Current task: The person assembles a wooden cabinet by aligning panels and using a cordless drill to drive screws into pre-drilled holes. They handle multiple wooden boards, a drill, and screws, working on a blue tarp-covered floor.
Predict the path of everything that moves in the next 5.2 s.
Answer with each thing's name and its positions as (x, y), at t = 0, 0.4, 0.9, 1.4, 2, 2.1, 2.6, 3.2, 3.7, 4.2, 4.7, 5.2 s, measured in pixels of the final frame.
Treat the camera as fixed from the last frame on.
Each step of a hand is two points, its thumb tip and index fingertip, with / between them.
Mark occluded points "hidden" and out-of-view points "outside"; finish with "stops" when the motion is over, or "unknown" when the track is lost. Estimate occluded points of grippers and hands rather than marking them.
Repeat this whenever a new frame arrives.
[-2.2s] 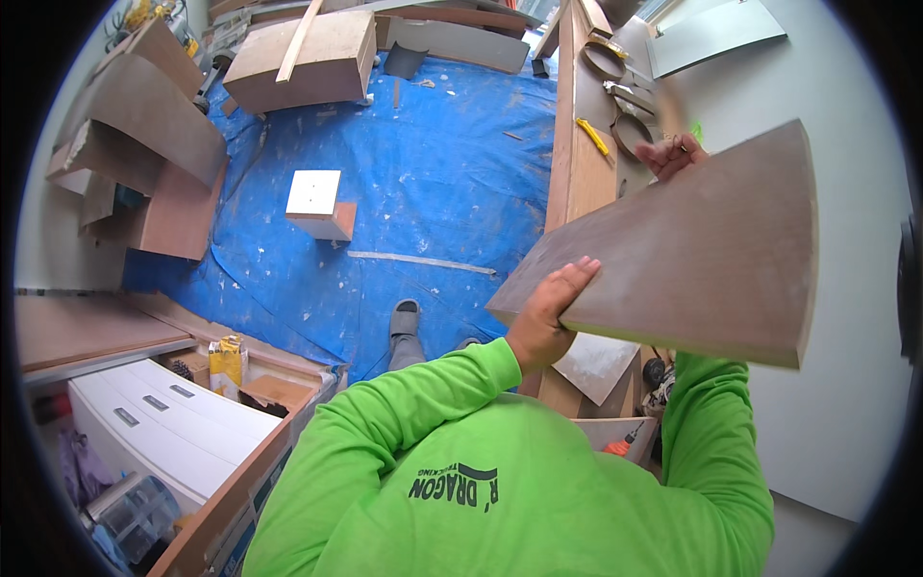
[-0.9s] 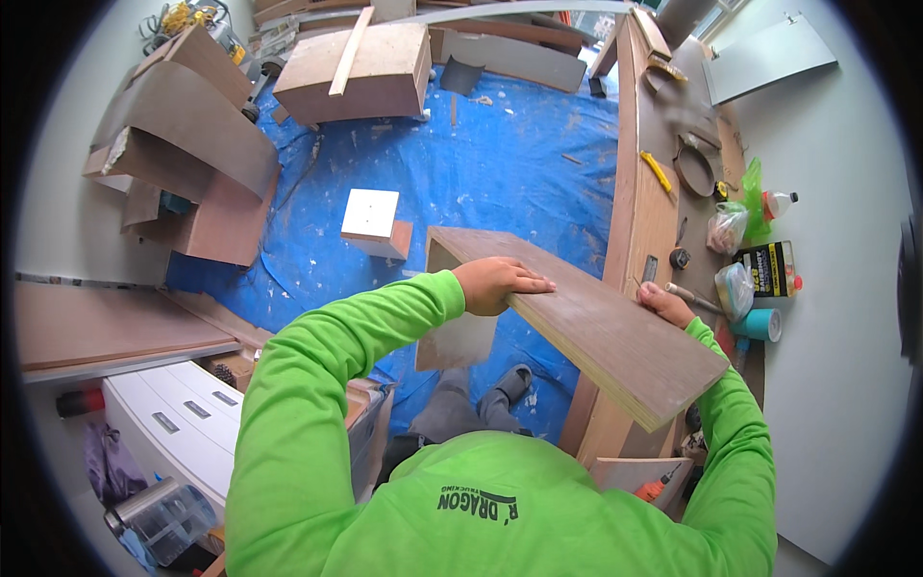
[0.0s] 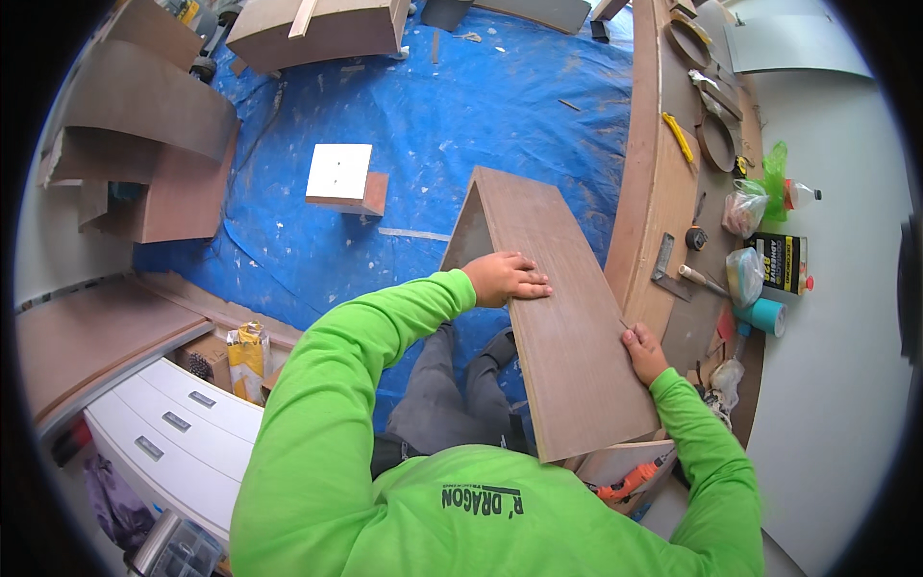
L-shaped wooden panel assembly: (562, 310) (534, 326) (524, 328) (493, 337) (491, 338) (486, 333) (459, 233) (401, 139) (394, 135) (383, 118) stops
small dark screw: (626, 327) (583, 356) (571, 368) (541, 384) (548, 375) (543, 375) hidden hidden hidden hidden hidden hidden
left hand: (514, 291)/(552, 291) (494, 312)/(521, 308) (483, 316)/(508, 311) (452, 299)/(453, 309) (458, 294)/(438, 301) (456, 293)/(434, 299) (414, 192)/(396, 203) (369, 92)/(360, 107) (355, 106)/(342, 119) (351, 119)/(344, 113) (524, 306)/(524, 311) (422, 299)/(406, 303)
right hand: (625, 333)/(624, 341) (583, 361)/(583, 367) (569, 375)/(569, 378) (538, 384)/(539, 388) (545, 376)/(541, 384) (542, 380)/(537, 388) (521, 299)/(513, 307) (400, 186)/(396, 193) (380, 198)/(378, 205) (457, 223)/(449, 230) (524, 326)/(516, 330) (603, 486)/(600, 484)

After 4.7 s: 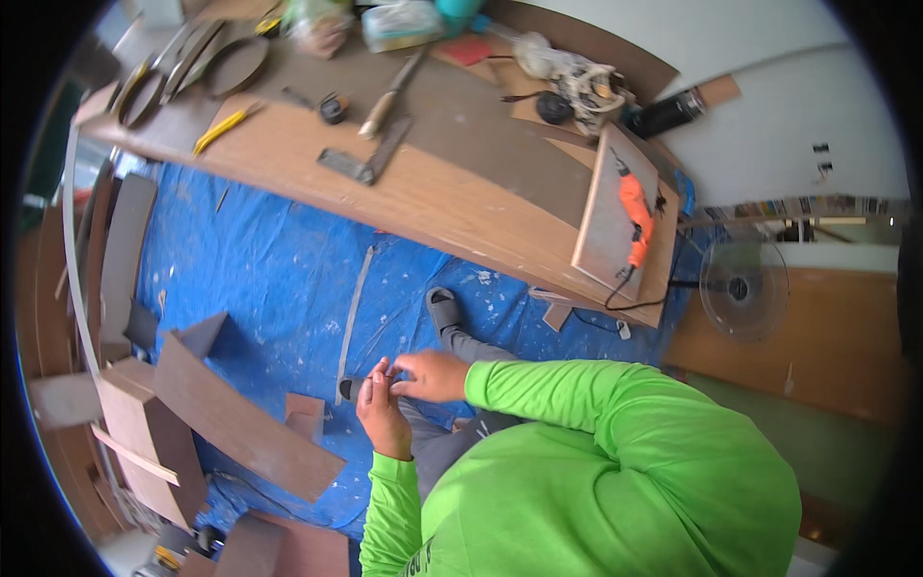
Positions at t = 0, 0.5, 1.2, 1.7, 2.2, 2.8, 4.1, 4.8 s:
orange power drill: (635, 212) (643, 212) (660, 194) (135, 391) (93, 340) (123, 300) (138, 352) (142, 370)
small dark screw: hidden hidden hidden hidden hidden (176, 340) (160, 372) (166, 359)
left hand: (378, 376)/(387, 365) (373, 443)/(378, 452) (359, 485)/(366, 486) (257, 451)/(265, 447) (195, 403)/(201, 400) (171, 348)/(172, 342) (162, 379)/(161, 373) (166, 361)/(163, 355)
right hand: (396, 384)/(403, 381) (643, 230)/(640, 232) (674, 229)/(667, 208) (171, 462)/(116, 365) (108, 336)/(105, 307) (141, 289)/(137, 277) (135, 368)/(122, 345) (139, 375)/(129, 358)

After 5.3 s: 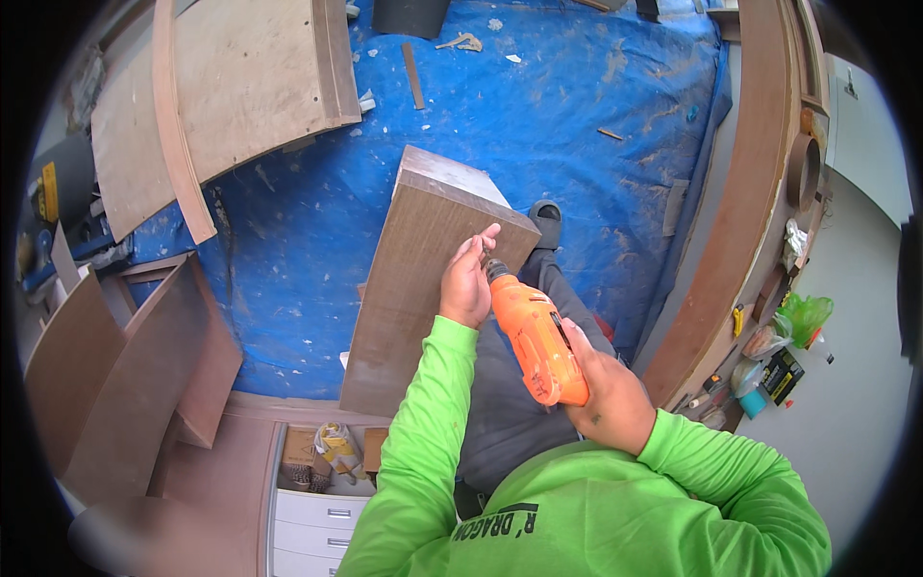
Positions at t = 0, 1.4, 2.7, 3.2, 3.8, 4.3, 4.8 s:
orange power drill: (537, 340) (539, 329) (552, 313) (549, 319) stops
small dark screw: (483, 257) (486, 246) (489, 239) stops
left hand: (474, 236)/(488, 245) (478, 232)/(491, 242) (486, 230)/(504, 230) (485, 231)/(504, 222) (485, 231)/(507, 223) (486, 231)/(504, 226) (485, 232)/(498, 238)
right hand: (573, 399)/(572, 322) (570, 387)/(574, 306) (589, 371)/(584, 289) (587, 376)/(579, 293) (589, 372)/(579, 292) (592, 372)/(580, 291) (583, 381)/(578, 296)

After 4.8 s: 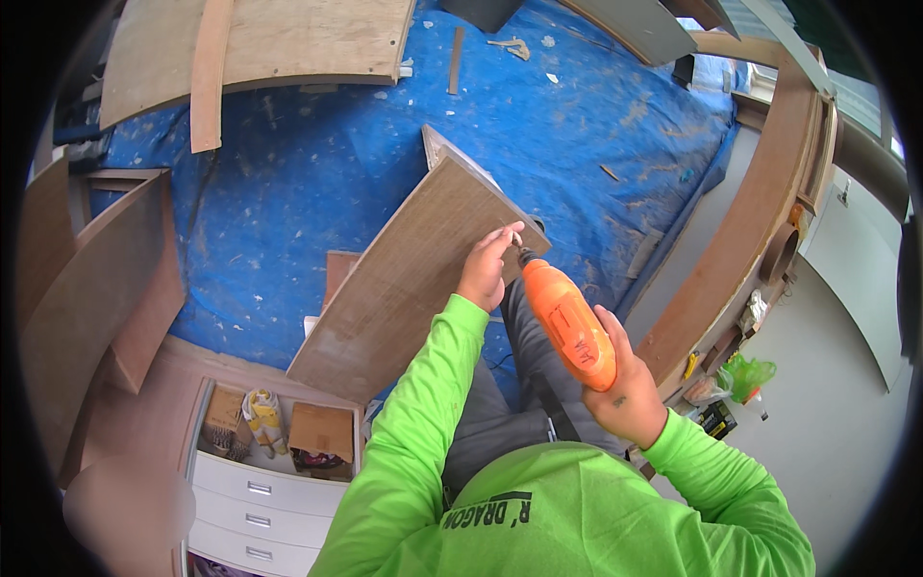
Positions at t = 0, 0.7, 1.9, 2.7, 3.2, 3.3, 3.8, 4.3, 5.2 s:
orange power drill: (568, 323) (561, 328) (549, 287) stops
small dark screw: (516, 238) (513, 243) (498, 230) stops
left hand: (508, 229)/(518, 239) (505, 229)/(524, 232) (612, 350)/(604, 334) (611, 347)/(603, 330) (611, 346)/(604, 328) (610, 345)/(603, 327) (613, 342)/(600, 332) stops
right hand: (590, 386)/(603, 308) (578, 390)/(597, 312) (593, 373)/(608, 297) (592, 371)/(609, 293) (582, 369)/(604, 292) (582, 369)/(604, 293) (584, 368)/(605, 292) (578, 374)/(596, 338) (579, 370)/(603, 298)

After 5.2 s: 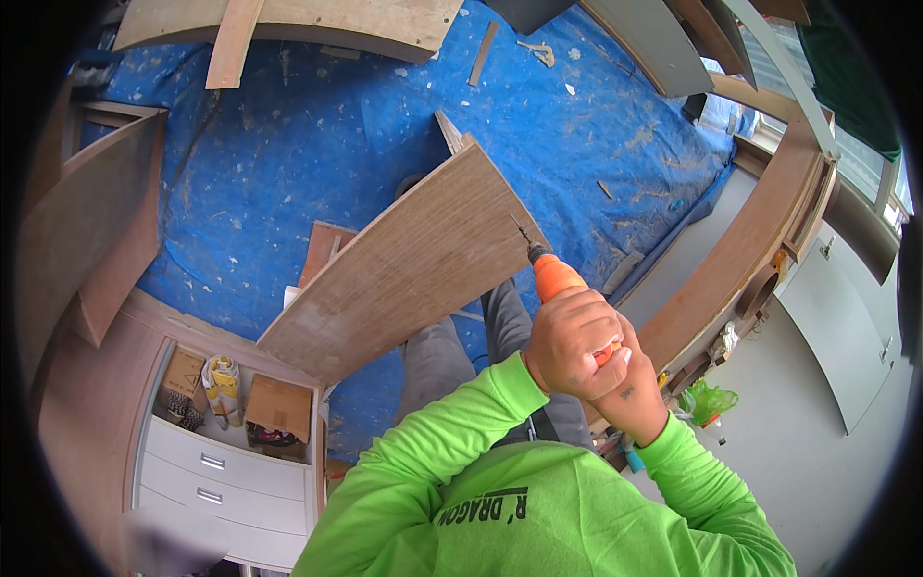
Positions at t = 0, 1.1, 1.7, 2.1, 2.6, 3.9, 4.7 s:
orange power drill: (561, 284) (614, 312) (604, 325) (611, 330) (609, 344) (595, 339) (588, 334)
small dark screw: (518, 225) (518, 225) (518, 225) (531, 245) (546, 269) (529, 255) (527, 250)
left hand: (622, 351)/(606, 341) (456, 282)/(442, 269) (438, 273)/(442, 259) (438, 257)/(444, 247) (500, 241)/(507, 242) (504, 230)/(513, 237) (509, 227)/(515, 234)
right hand: (579, 372)/(608, 307) (623, 369)/(630, 316) (613, 383)/(619, 330) (614, 387)/(623, 335) (610, 401)/(623, 346) (608, 392)/(622, 333) (597, 386)/(616, 330)

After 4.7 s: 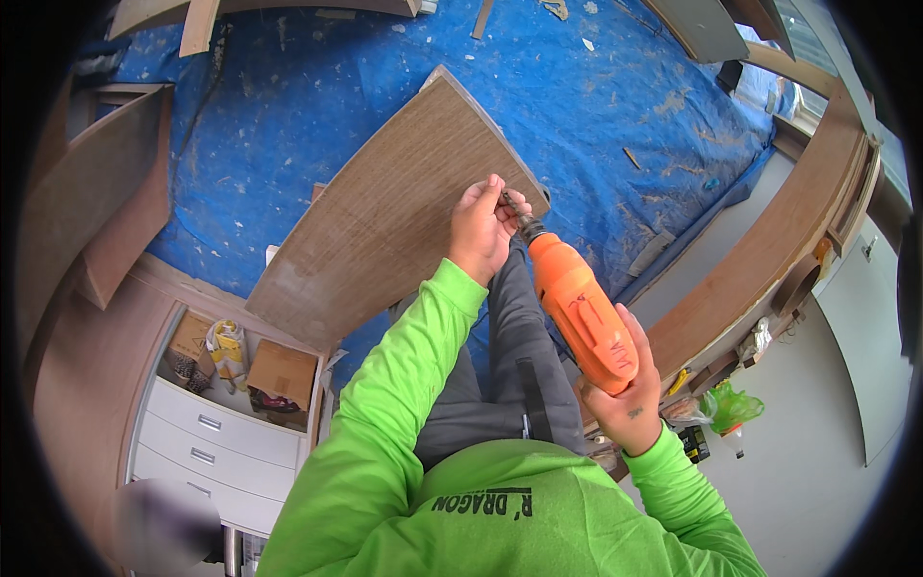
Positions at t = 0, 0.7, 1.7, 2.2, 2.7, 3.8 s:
orange power drill: (583, 310) (584, 305) (572, 298) (557, 302) (560, 297) (547, 240)
small dark screw: (505, 198) (508, 189) (505, 184) (505, 190) (501, 186) (483, 160)
left hand: (494, 175)/(503, 184) (499, 170)/(510, 179) (500, 168)/(510, 182) (502, 168)/(513, 186) (495, 165)/(512, 183) (619, 350)/(614, 300)
right hand: (589, 380)/(620, 308) (585, 371)/(621, 300) (578, 368)/(614, 288) (563, 381)/(597, 290) (572, 372)/(609, 282) (578, 368)/(617, 269)

